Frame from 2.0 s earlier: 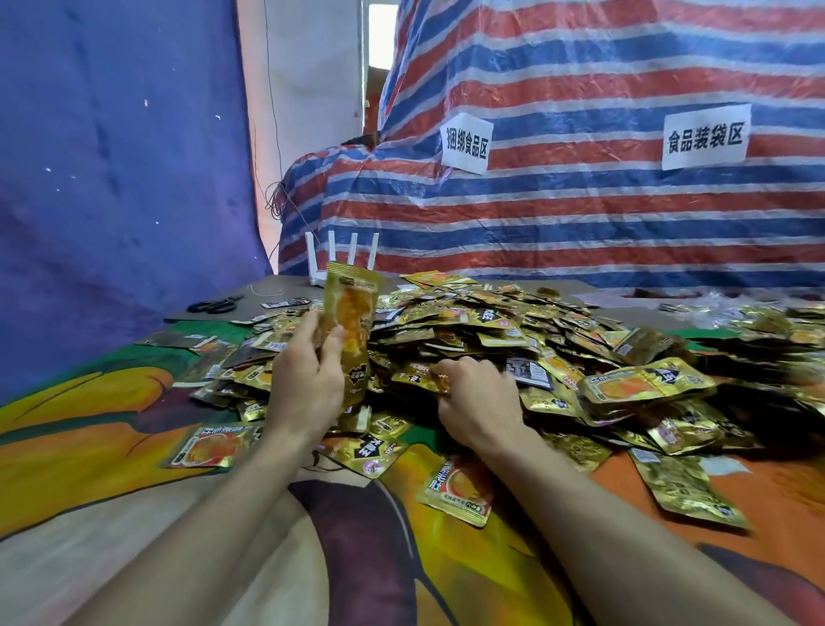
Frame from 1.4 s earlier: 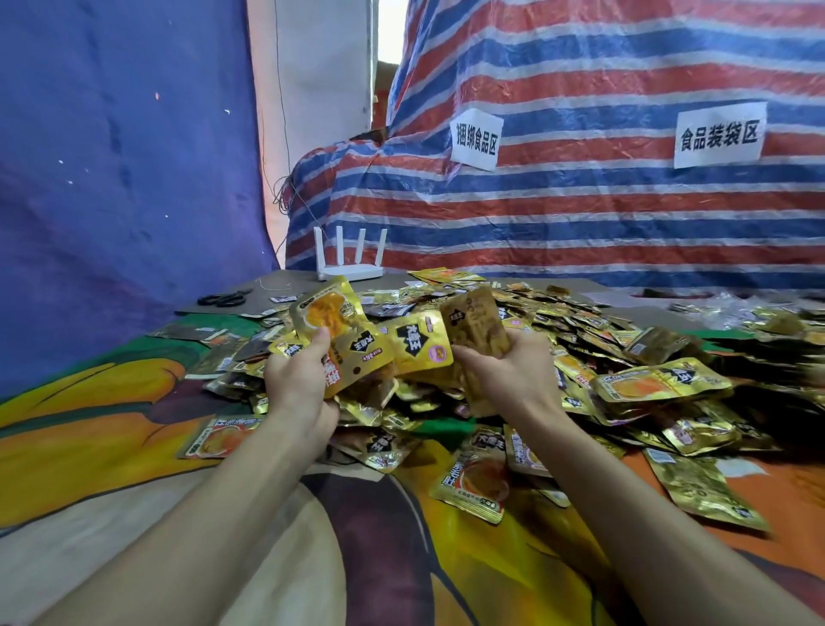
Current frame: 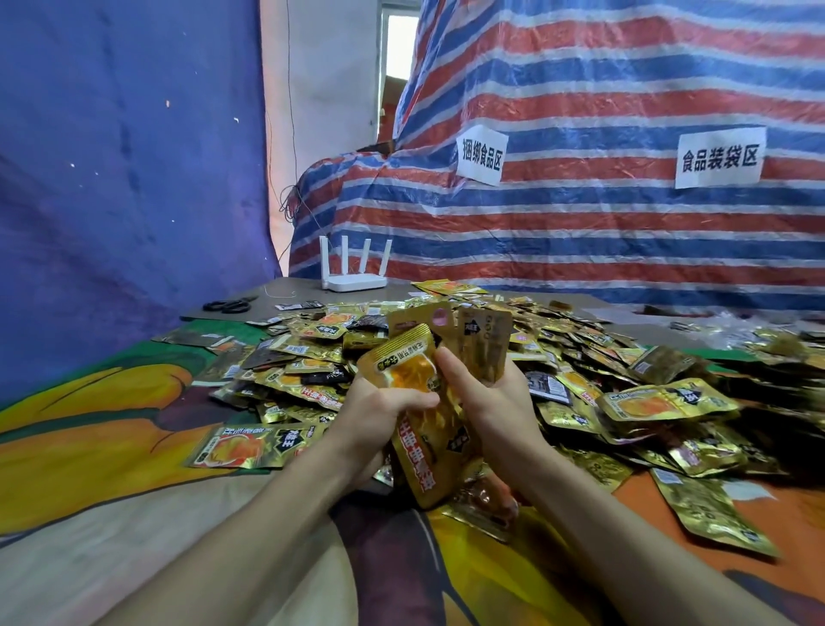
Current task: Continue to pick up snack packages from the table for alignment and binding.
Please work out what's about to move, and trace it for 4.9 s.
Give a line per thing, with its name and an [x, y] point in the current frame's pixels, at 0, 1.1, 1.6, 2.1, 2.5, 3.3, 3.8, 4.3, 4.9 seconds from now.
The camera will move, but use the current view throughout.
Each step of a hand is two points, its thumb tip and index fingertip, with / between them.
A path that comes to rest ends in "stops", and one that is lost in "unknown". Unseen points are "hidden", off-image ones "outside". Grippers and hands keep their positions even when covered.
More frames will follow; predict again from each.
stack of gold snack packets: [423, 410] [392, 384] [398, 402] [471, 400] [509, 432] [473, 420] [473, 418] [456, 425] [449, 434]
left hand: [432, 400]/[441, 384] [426, 349]/[394, 298] [448, 377]/[391, 303] [491, 403]/[518, 336] [540, 461]/[534, 350] [487, 434]/[501, 332] [492, 431]/[504, 331] [475, 433]/[507, 388] [469, 436]/[491, 410]
right hand: [440, 354]/[440, 350] [423, 357]/[415, 369] [419, 402]/[403, 415] [655, 442]/[641, 443] outside outside outside [560, 393]/[567, 399] [521, 402]/[518, 413]

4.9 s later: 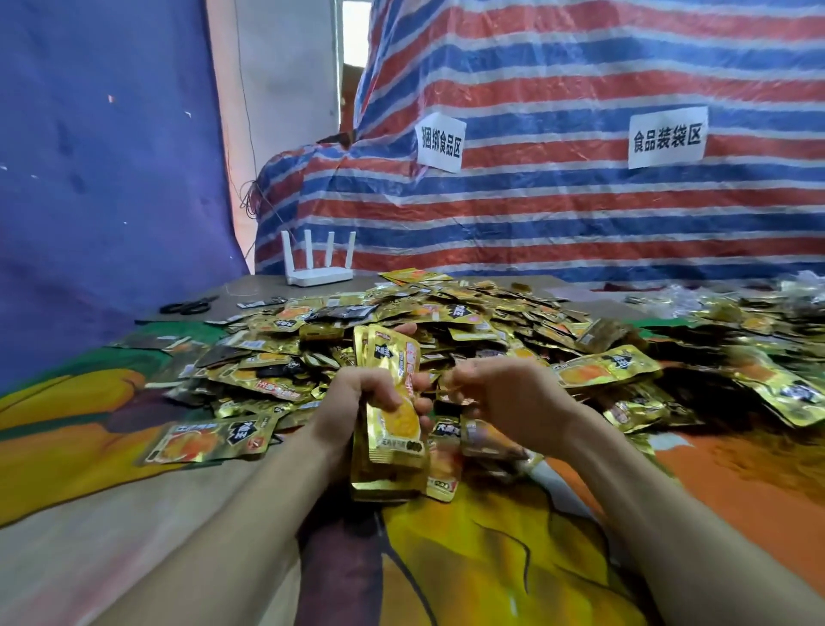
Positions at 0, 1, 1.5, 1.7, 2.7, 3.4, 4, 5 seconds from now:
stack of gold snack packets: [389, 410] [371, 378] [379, 372] [391, 373] [421, 369] [592, 345] [598, 340] [598, 340]
yellow rubber band: [438, 385] [381, 385] hidden hidden hidden hidden hidden hidden
left hand: [405, 410]/[431, 386] [368, 348]/[345, 343] [378, 339]/[407, 351] [381, 342]/[411, 353] [449, 349]/[413, 316] [465, 390]/[467, 370] [394, 408]/[387, 353] [351, 313]/[353, 308]
right hand: [459, 376]/[455, 386] [356, 433]/[372, 357] [390, 420]/[386, 356] [444, 363]/[388, 358] [436, 434]/[435, 359] [607, 353]/[597, 330] [463, 398]/[467, 362] [470, 332]/[465, 326]

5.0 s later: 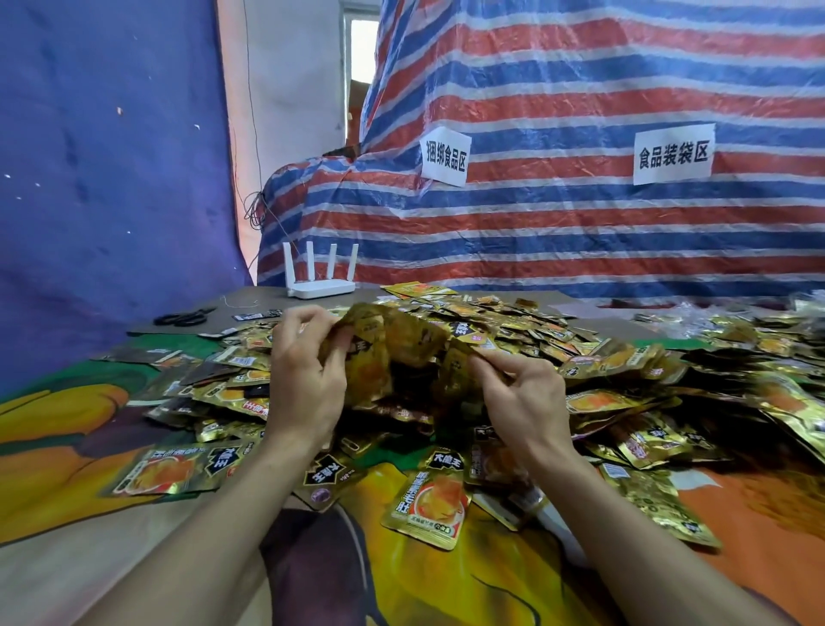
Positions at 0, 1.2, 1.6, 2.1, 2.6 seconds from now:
stack of gold snack packets: [371, 355] [413, 398] [416, 434] [385, 419] [372, 403]
left hand: [344, 331]/[346, 326] [434, 385]/[413, 354] [447, 428]/[418, 381] [409, 399]/[394, 383] [394, 428]/[390, 396]
right hand: [472, 353]/[467, 347] [417, 393]/[412, 364] [505, 366]/[492, 354] [448, 417]/[445, 413] [411, 377]/[407, 374]

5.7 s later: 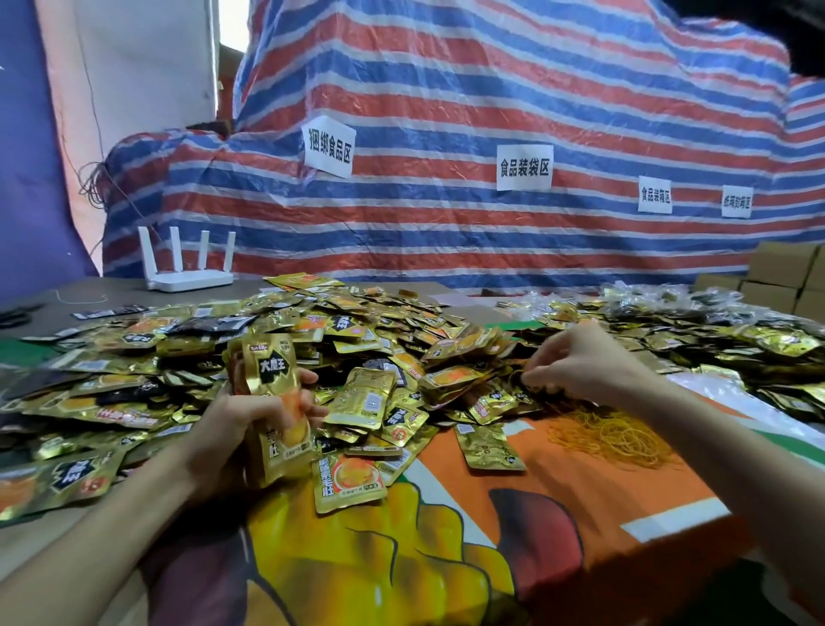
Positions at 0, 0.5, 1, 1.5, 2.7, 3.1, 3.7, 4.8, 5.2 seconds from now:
stack of gold snack packets: [273, 407] [269, 388] [287, 407] [286, 409] [283, 394] [235, 377] [259, 369] [265, 374] [280, 384]
yellow rubber band: hidden hidden hidden hidden [336, 372] [310, 376] [301, 364] hidden hidden
left hand: [293, 433]/[319, 388] [281, 405]/[313, 371] [296, 431]/[330, 399] [296, 429]/[330, 390] [292, 408]/[327, 389] [259, 368]/[262, 355] [260, 350]/[273, 347] [298, 368]/[289, 334] [292, 355]/[314, 357]
right hand: [517, 379]/[523, 382] [315, 378]/[322, 377] [334, 395]/[334, 395] [550, 402]/[561, 386] [326, 374]/[315, 341] [292, 403]/[303, 359] [272, 404]/[291, 343] [288, 398]/[289, 378] [278, 397]/[291, 394]

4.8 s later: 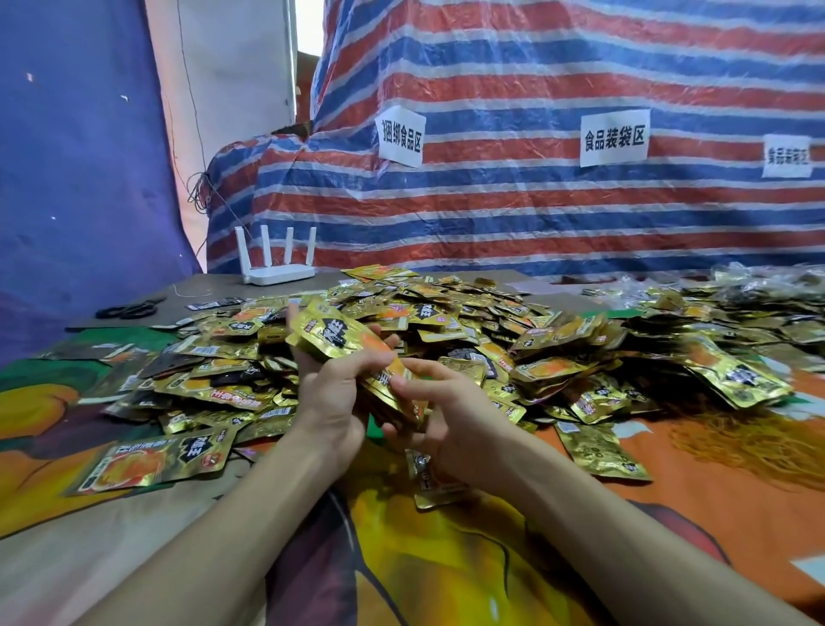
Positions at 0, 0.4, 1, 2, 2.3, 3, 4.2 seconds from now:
stack of gold snack packets: [358, 361] [374, 371] [527, 301] [544, 333] [548, 340] stops
left hand: [393, 356]/[383, 321] [386, 342]/[407, 345] [438, 359]/[431, 338] [359, 383]/[353, 349] [338, 398]/[326, 345] [314, 384]/[307, 349] [362, 370]/[374, 360]
right hand: [385, 386]/[383, 366] [376, 385]/[385, 382] [516, 307]/[550, 297] [472, 311]/[474, 298] [433, 414]/[411, 383] [352, 369]/[346, 348] [454, 312]/[445, 318]

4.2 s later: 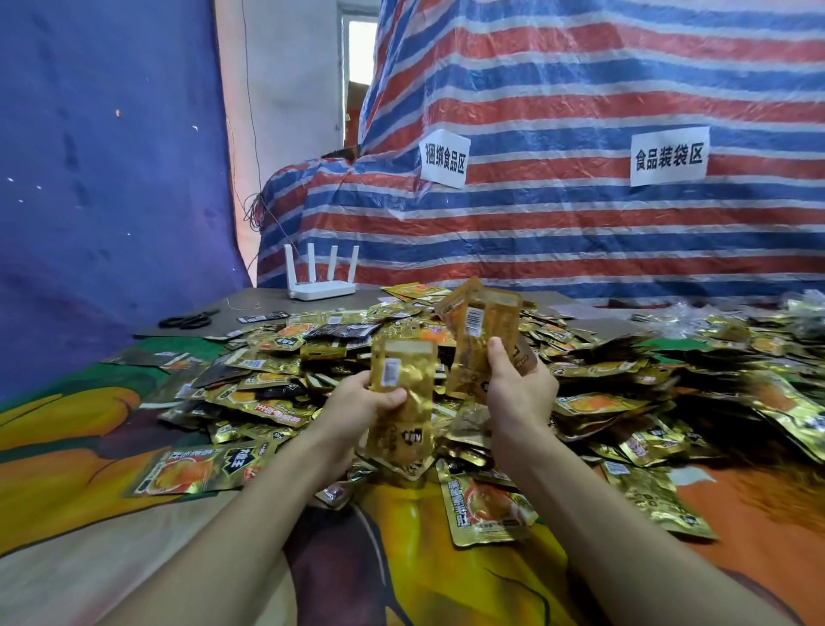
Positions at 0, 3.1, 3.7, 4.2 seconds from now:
stack of gold snack packets: [402, 405] [434, 421] [437, 416] [415, 416]
left hand: [399, 394]/[410, 384] [467, 457]/[467, 416] [469, 451]/[471, 413] [454, 423]/[454, 392]
right hand: [494, 338]/[484, 345] outside outside [532, 359]/[536, 370]

